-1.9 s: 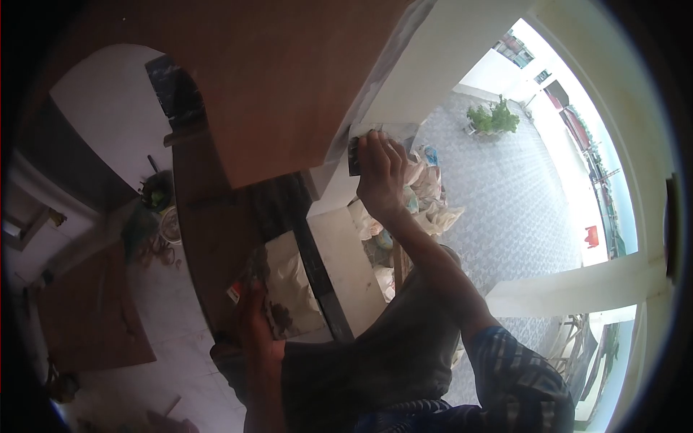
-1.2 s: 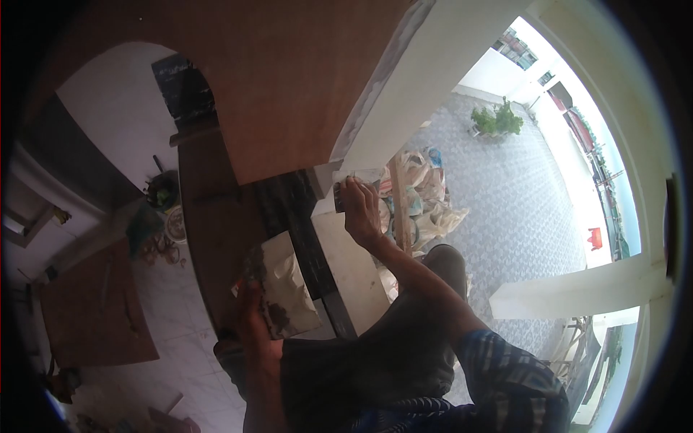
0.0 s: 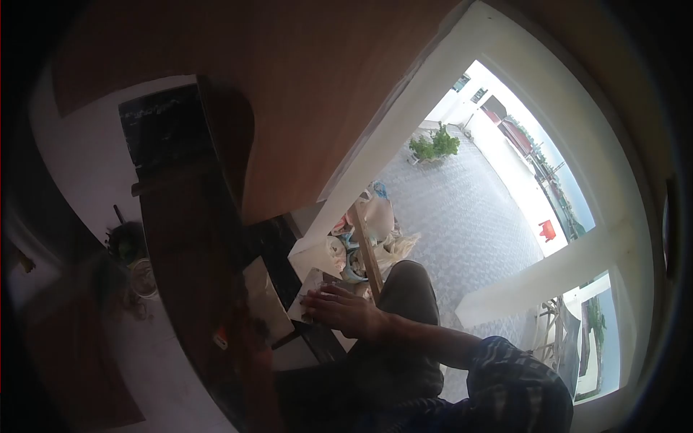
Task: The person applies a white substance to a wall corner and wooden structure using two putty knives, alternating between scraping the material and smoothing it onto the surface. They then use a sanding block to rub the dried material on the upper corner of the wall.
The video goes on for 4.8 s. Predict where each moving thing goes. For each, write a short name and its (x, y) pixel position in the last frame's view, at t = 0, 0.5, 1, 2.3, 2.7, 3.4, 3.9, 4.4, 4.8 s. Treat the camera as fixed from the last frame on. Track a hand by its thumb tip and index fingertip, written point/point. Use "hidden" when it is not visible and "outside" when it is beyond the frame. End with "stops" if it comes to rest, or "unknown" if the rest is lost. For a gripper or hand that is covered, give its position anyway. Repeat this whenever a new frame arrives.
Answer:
wide putty knife loaded with white putty: (261, 303) (239, 297) (254, 349) (357, 283) (355, 288) (338, 311) (334, 314) (339, 312) (333, 315)
black-handled putty knife: (315, 296) (386, 229) (477, 217) (490, 423) outside hidden hidden hidden hidden
left hand: (239, 309)/(241, 301) (207, 311)/(211, 299) (229, 343)/(235, 332) (362, 253)/(355, 265) (362, 265)/(359, 272) (343, 293)/(341, 300) (339, 298)/(335, 303) (342, 297)/(339, 305) (336, 302)/(332, 307)
right hand: (333, 321)/(311, 309) (408, 255)/(401, 233) (493, 231)/(489, 217) (479, 428)/(480, 425) outside (385, 432)/(388, 430) outside outside outside

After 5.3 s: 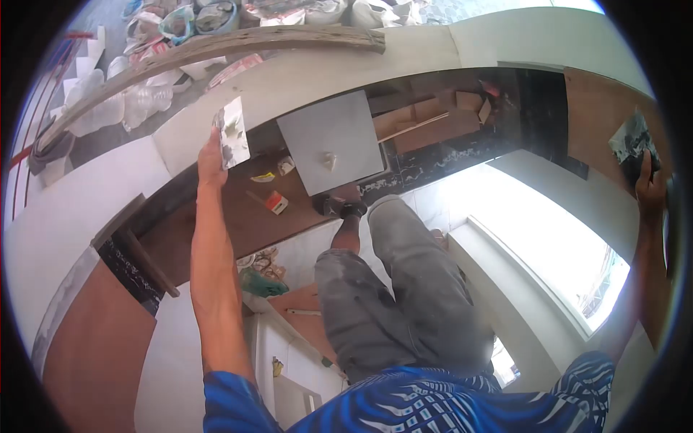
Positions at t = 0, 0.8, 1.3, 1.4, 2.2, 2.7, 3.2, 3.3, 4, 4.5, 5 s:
wide putty knife loaded with white putty: (231, 133) (232, 135) (291, 185) (304, 187) (525, 9) hidden hidden hidden hidden hidden hidden
black-handled putty knife: (635, 148) (632, 145) (621, 137) (608, 132) (521, 148) (505, 99) (499, 83) (503, 85) (619, 120) hidden hidden
left hand: (213, 127)/(226, 127) (217, 129)/(227, 128) (267, 185)/(274, 175) (279, 188)/(286, 177) unknown
right hand: (650, 161)/(650, 147) (645, 155)/(648, 145) (637, 149)/(638, 139) (623, 147)/(623, 139) (534, 150)/(530, 141) (521, 102)/(516, 91) (510, 88)/(504, 87) (511, 88)/(505, 88) (620, 131)/(623, 124) unknown

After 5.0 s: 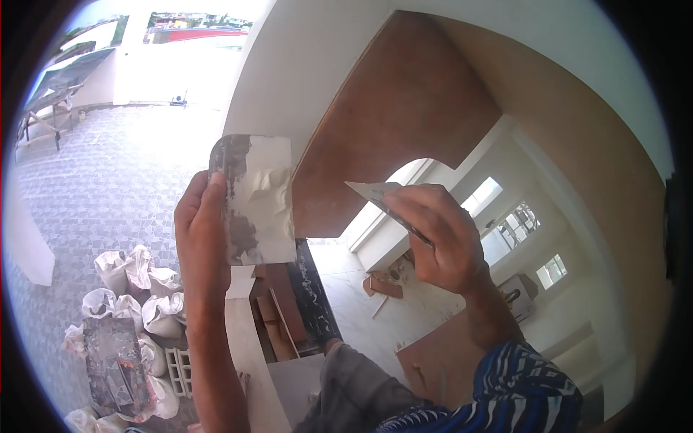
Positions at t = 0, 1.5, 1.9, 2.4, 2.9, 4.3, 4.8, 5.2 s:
wide putty knife loaded with white putty: (256, 200) (285, 172) (284, 185) (292, 182) (276, 178) (216, 183) (210, 185) (204, 186)
black-handled putty knife: (384, 199) (400, 168) (378, 201) (366, 189) (328, 181) (404, 33) (394, 22) (387, 31)
left hand: (219, 175)/(239, 174) (253, 140)/(269, 139) (252, 156)/(267, 159) (258, 157)/(272, 162) (242, 156)/(260, 161) (177, 171)/(198, 168) (170, 175)/(191, 169) (165, 178)/(187, 172)
right hand: (416, 230)/(399, 200) (417, 183)/(413, 175) (399, 214)/(386, 208) (374, 222)/(373, 194) (364, 195)/(333, 182) (426, 56)/(411, 28) (416, 42)/(397, 13) (407, 50)/(389, 19)

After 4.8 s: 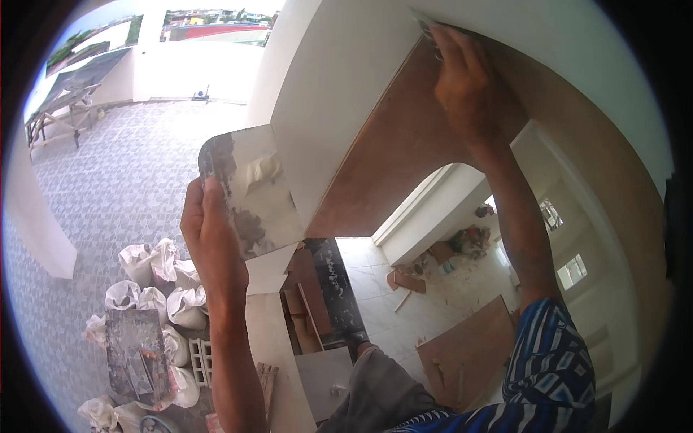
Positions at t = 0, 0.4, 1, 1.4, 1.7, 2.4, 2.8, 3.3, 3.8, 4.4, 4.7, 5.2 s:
wide putty knife loaded with white putty: (252, 192) (247, 193) (244, 198) (249, 195) (264, 196) (302, 206) (280, 197) (286, 197) (275, 200) (267, 203) stops
black-handled putty knife: (429, 32) (421, 40) (415, 80) (395, 111) (377, 155) (352, 198) (385, 202) (442, 39) (421, 38) (404, 98) (386, 126) (356, 178)
left hand: (212, 183)/(233, 176) (207, 185)/(228, 179) (201, 186)/(222, 179) (208, 184)/(229, 178) (222, 180)/(243, 178) (269, 180)/(289, 193) (246, 178)/(265, 188) (246, 175)/(267, 179) (236, 179)/(258, 184) (228, 184)/(250, 188) (223, 184)/(245, 186) (228, 187)/(248, 186)
right hand: (450, 52)/(432, 25) (440, 59)/(423, 28) (409, 95)/(396, 69) (380, 128)/(376, 104) (379, 170)/(368, 146) (390, 207)/(352, 201) (421, 203)/(391, 197) (464, 58)/(446, 31) (439, 56)/(425, 23) (395, 115)/(387, 87) (376, 143)/(368, 119) (346, 198)/(341, 176)

